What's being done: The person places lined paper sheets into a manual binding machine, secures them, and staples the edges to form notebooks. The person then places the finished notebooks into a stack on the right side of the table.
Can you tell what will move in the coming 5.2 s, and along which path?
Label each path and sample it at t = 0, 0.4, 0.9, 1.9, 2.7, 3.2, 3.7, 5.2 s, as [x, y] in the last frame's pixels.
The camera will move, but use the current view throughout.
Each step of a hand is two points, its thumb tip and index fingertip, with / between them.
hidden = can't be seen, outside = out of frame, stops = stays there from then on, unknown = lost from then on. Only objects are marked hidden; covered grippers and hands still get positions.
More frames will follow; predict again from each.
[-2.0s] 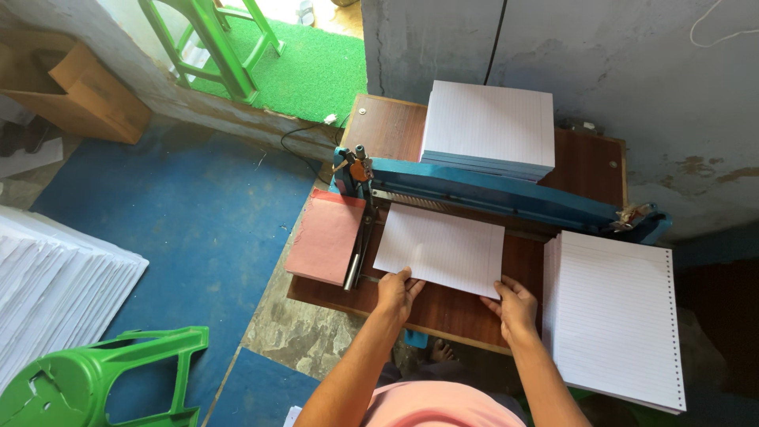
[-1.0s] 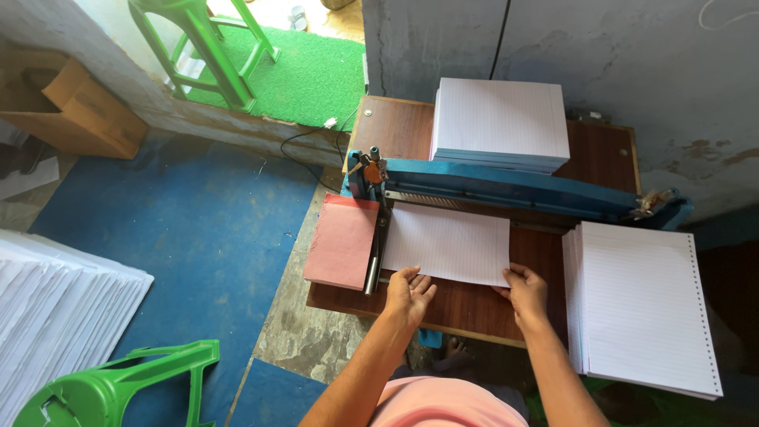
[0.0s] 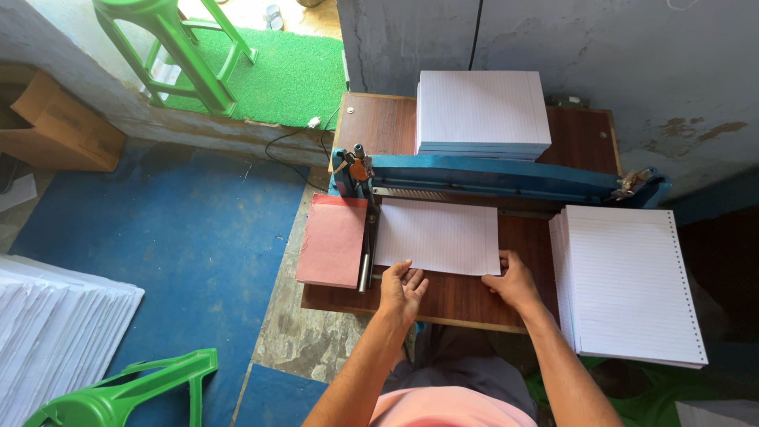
thin bundle of lined paper: [436, 236] [437, 236] [436, 237] [432, 236] [432, 237] [438, 237] [486, 231] [612, 288]
left hand: [407, 262]/[410, 264] [406, 260]/[409, 261] [407, 262]/[408, 261] [400, 263]/[401, 264] [421, 273]/[410, 265] [447, 266]/[454, 247] [466, 240]/[477, 227] [567, 258]/[547, 245]
right hand: [485, 277]/[497, 256] [483, 278]/[498, 255] [482, 277]/[497, 254] [489, 257]/[485, 258] [486, 260]/[482, 262] [497, 261]/[495, 264] [507, 251]/[508, 231] [652, 332]/[657, 321]

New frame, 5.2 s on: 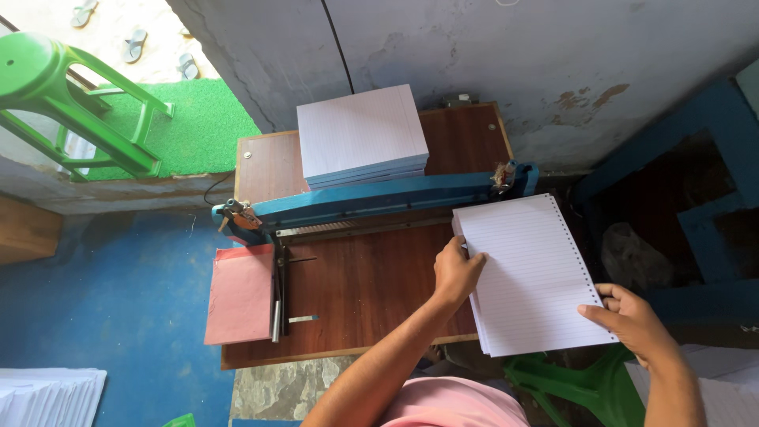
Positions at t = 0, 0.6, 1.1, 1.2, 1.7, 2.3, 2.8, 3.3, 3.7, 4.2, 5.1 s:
left hand: [484, 256]/[468, 245] [484, 259]/[455, 238] [502, 254]/[468, 246] [502, 255]/[469, 248] [442, 239]/[429, 231] [389, 235]/[390, 232] [381, 237]/[383, 235] [389, 231]/[393, 227] [380, 172]/[389, 176] [355, 145]/[356, 152] [344, 158]/[348, 159]
right hand: [581, 308]/[588, 294] [576, 288]/[584, 293] [573, 260]/[563, 268] [568, 263]/[566, 266] [557, 211]/[575, 196] [413, 162]/[412, 150] [415, 165]/[415, 156] [415, 157]/[415, 154] [412, 155]/[414, 151] [413, 155]/[412, 150] [442, 132]/[441, 132]

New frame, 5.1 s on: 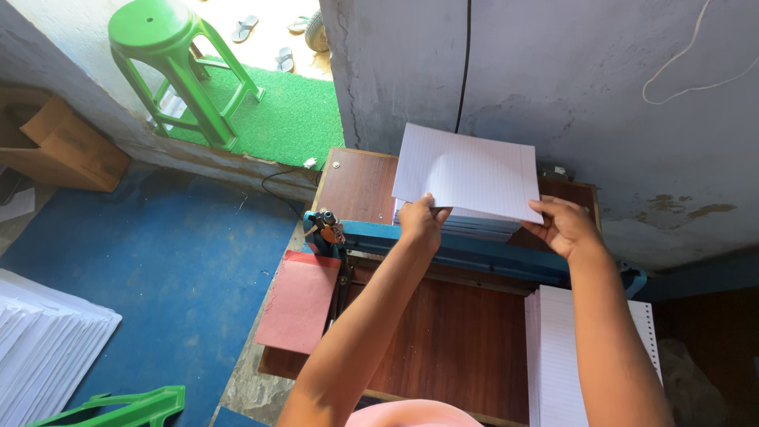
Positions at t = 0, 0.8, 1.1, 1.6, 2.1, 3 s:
thin bundle of lined paper: [467, 173] [426, 294] [416, 324] [419, 301] [411, 297] [411, 293]
left hand: [427, 195]/[428, 196] [380, 326]/[386, 319] [376, 348]/[386, 347] [383, 319]/[389, 315] [376, 312]/[382, 311] [376, 320]/[380, 318]
right hand: [533, 200]/[529, 198] [487, 338]/[486, 325] [474, 357]/[475, 345] [480, 336]/[480, 327] [470, 334]/[471, 322] [462, 336]/[468, 315]

